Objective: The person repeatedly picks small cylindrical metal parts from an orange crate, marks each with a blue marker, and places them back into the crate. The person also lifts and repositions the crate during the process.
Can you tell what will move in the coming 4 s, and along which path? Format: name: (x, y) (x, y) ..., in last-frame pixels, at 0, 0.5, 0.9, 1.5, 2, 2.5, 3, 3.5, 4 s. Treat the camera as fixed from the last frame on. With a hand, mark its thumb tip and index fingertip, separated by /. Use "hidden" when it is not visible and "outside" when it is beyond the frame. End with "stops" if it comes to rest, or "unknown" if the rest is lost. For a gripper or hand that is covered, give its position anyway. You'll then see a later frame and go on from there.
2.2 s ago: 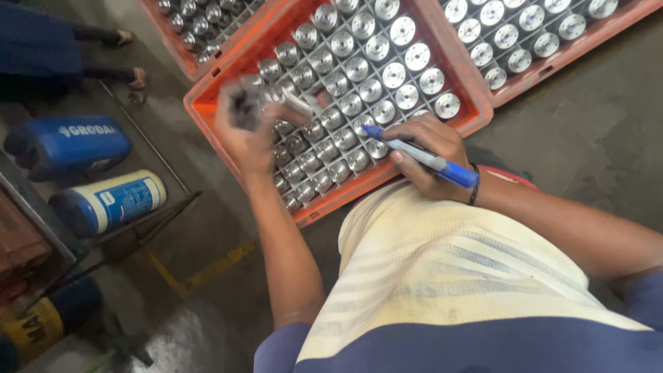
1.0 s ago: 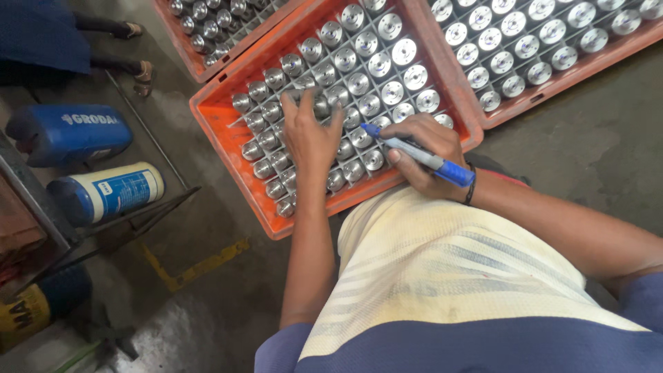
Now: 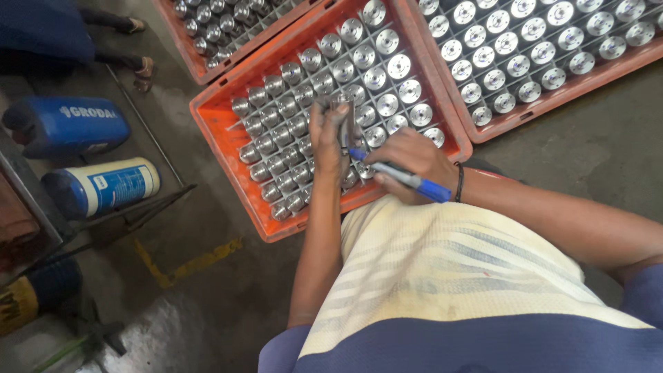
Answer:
blue and grey marker: (400, 175) (433, 132) (432, 142) (421, 145) (429, 132) (411, 154) (411, 149) (420, 131) (403, 151)
silver metal cylinder: (346, 126) (334, 105) hidden hidden hidden hidden hidden hidden hidden
silver metal cylinder: (354, 93) (354, 93) (334, 89) (353, 116) (354, 93) hidden hidden hidden hidden
silver metal cylinder: (343, 70) (343, 70) (343, 70) (343, 70) (343, 70) (321, 81) (352, 103) (342, 70) (342, 70)
left hand: (339, 108)/(339, 103) (346, 112)/(329, 92) (333, 90)/(326, 74) (352, 92)/(350, 81) (357, 89)/(339, 75) (300, 78)/(311, 60) (349, 87)/(348, 76) (341, 72)/(322, 55) (300, 72)/(316, 61)
right hand: (379, 174)/(371, 161) (406, 126)/(402, 112) (404, 137)/(399, 120) (396, 142)/(389, 132) (401, 128)/(398, 113) (388, 150)/(381, 134) (388, 149)/(382, 136) (394, 130)/(390, 113) (382, 147)/(375, 132)

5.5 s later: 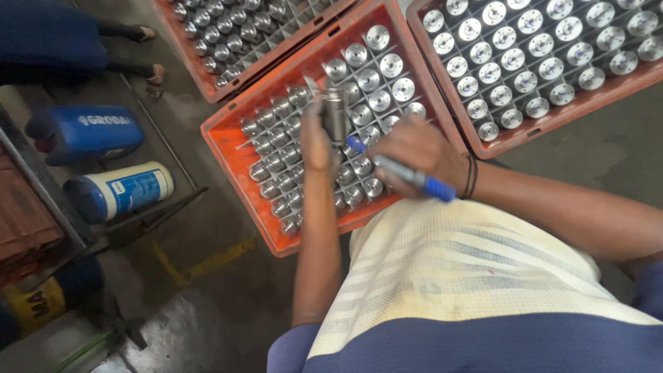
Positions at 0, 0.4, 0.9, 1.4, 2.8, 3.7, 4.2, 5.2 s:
blue and grey marker: (401, 170) (407, 178) (412, 162) (397, 179) (392, 190) (405, 165) (414, 152) (396, 162)
silver metal cylinder: (335, 116) (352, 126) (312, 74) (315, 84) stops
silver metal cylinder: hidden hidden (300, 101) (332, 122) hidden hidden (308, 119) (308, 119)
silver metal cylinder: hidden hidden hidden hidden (304, 139) (301, 123) hidden hidden
silver metal cylinder: (298, 96) (298, 96) (298, 96) (298, 96) (298, 96) (298, 96) (283, 106) (292, 115)
left hand: (314, 97)/(339, 92) (347, 105)/(343, 96) (318, 101)/(303, 87) (307, 103)/(327, 96) (273, 117)/(308, 105) (316, 132)/(294, 110) (294, 103)/(275, 95) (306, 105)/(301, 95)
right hand: (380, 171)/(373, 158) (385, 179)/(378, 166) (387, 161)/(382, 149) (378, 181)/(369, 165) (373, 191)/(364, 179) (382, 165)/(375, 151) (389, 153)/(382, 138) (371, 163)/(364, 150)

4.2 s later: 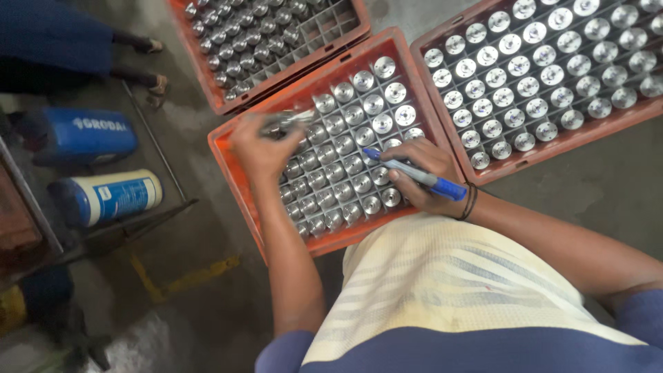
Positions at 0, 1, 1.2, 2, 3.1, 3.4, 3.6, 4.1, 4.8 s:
blue and grey marker: (414, 173) (397, 182) (399, 182) (405, 182) (371, 227) (405, 194) (430, 181) (414, 211) (438, 201)
left hand: (302, 121)/(284, 112) (313, 124)/(308, 114) (299, 124)/(292, 111) (310, 193)/(284, 178) (294, 180)/(296, 163) (306, 188)/(292, 175) (354, 170)/(335, 161) (337, 143)/(353, 135) (349, 159)/(334, 153)
right hand: (391, 173)/(385, 158) (373, 182)/(368, 169) (376, 181)/(370, 168) (385, 182)/(378, 169) (354, 229)/(344, 220) (383, 191)/(376, 177) (407, 175)/(401, 164) (395, 211)/(388, 200) (412, 199)/(409, 185)

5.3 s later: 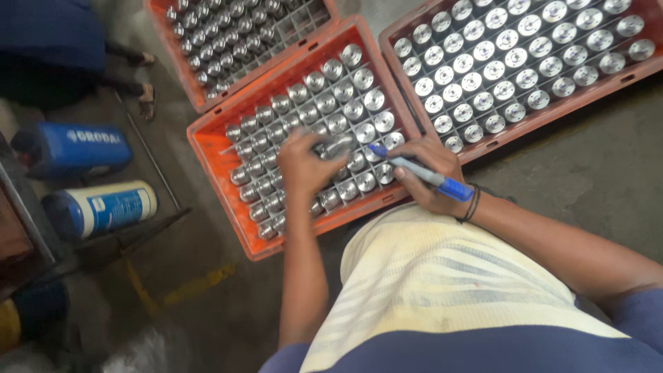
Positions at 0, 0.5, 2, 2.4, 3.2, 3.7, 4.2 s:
blue and grey marker: (421, 172) (408, 182) (413, 197) (447, 169) (456, 156) (461, 153) (423, 190)
silver metal cylinder: (334, 148) (348, 149) hidden hidden hidden hidden hidden
silver metal cylinder: hidden hidden (364, 146) (352, 137) hidden hidden hidden
left hand: (346, 151)/(328, 138) (330, 131)/(346, 132) (365, 130)/(361, 121) (364, 147)/(346, 122) (365, 157)/(348, 149) (388, 130)/(368, 120) (346, 115)/(361, 118)
right hand: (397, 168)/(393, 155) (385, 180)/(380, 166) (395, 196)/(389, 182) (422, 159)/(420, 148) (431, 145)/(431, 132) (434, 142)/(434, 128) (398, 185)/(396, 177)

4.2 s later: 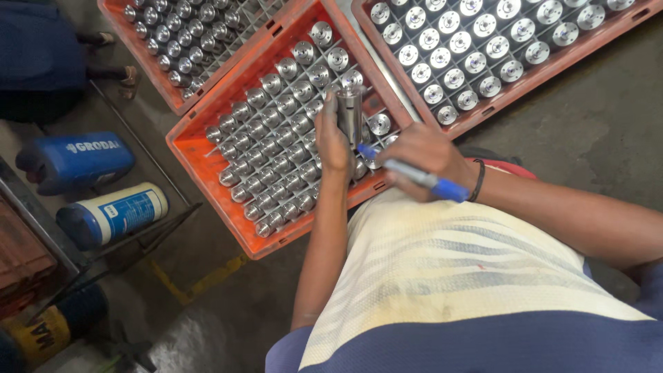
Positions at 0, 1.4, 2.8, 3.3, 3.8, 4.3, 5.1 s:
blue and grey marker: (412, 173) (401, 169) (401, 147) (413, 137) (416, 128) (390, 127) (406, 122)
silver metal cylinder: hidden hidden (337, 96) (344, 110) (351, 78) stops
silver metal cylinder: hidden hidden hidden hidden hidden (325, 95) (316, 75)
left hand: (326, 98)/(344, 98) (322, 100)/(343, 95) (321, 73)/(348, 71) (336, 90)/(338, 81) (335, 89)/(304, 78) (303, 76)/(328, 71) (334, 86)/(310, 65)
right hand: (385, 171)/(382, 163) (379, 167)/(373, 154) (380, 150)/(375, 139) (386, 135)/(383, 119) (392, 126)/(387, 113) (364, 130)/(360, 116) (380, 120)/(375, 104)

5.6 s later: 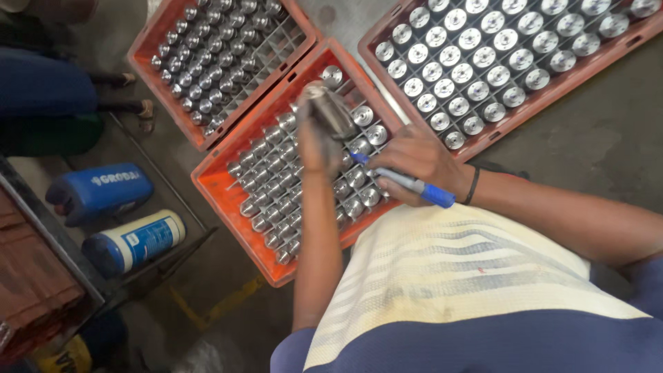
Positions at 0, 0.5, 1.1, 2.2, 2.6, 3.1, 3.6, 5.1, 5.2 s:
blue and grey marker: (403, 180) (415, 166) (414, 158) (407, 166) (408, 160) (397, 157) (403, 165) (438, 193) (432, 210)
silver metal cylinder: (331, 112) (351, 132) (350, 102) stops
silver metal cylinder: (317, 92) (317, 92) (317, 92) (324, 114) (321, 105) (316, 92) stops
silver metal cylinder: (331, 76) (331, 76) (331, 76) (331, 76) (331, 76) (341, 121) (345, 130) (333, 74) (333, 74)
left hand: (302, 99)/(324, 92) (345, 115)/(346, 105) (329, 102)/(304, 96) (328, 104)/(325, 103) (346, 83)/(323, 75) (326, 107)/(326, 92) (338, 115)/(342, 96) (357, 141)/(369, 138) (369, 144)/(366, 137)
right hand: (383, 179)/(376, 166) (387, 165)/(386, 156) (389, 156)/(385, 142) (383, 163)/(378, 153) (384, 158)/(379, 148) (375, 158)/(371, 145) (380, 166)/(376, 152) (412, 191)/(407, 178) (406, 210)/(401, 199)

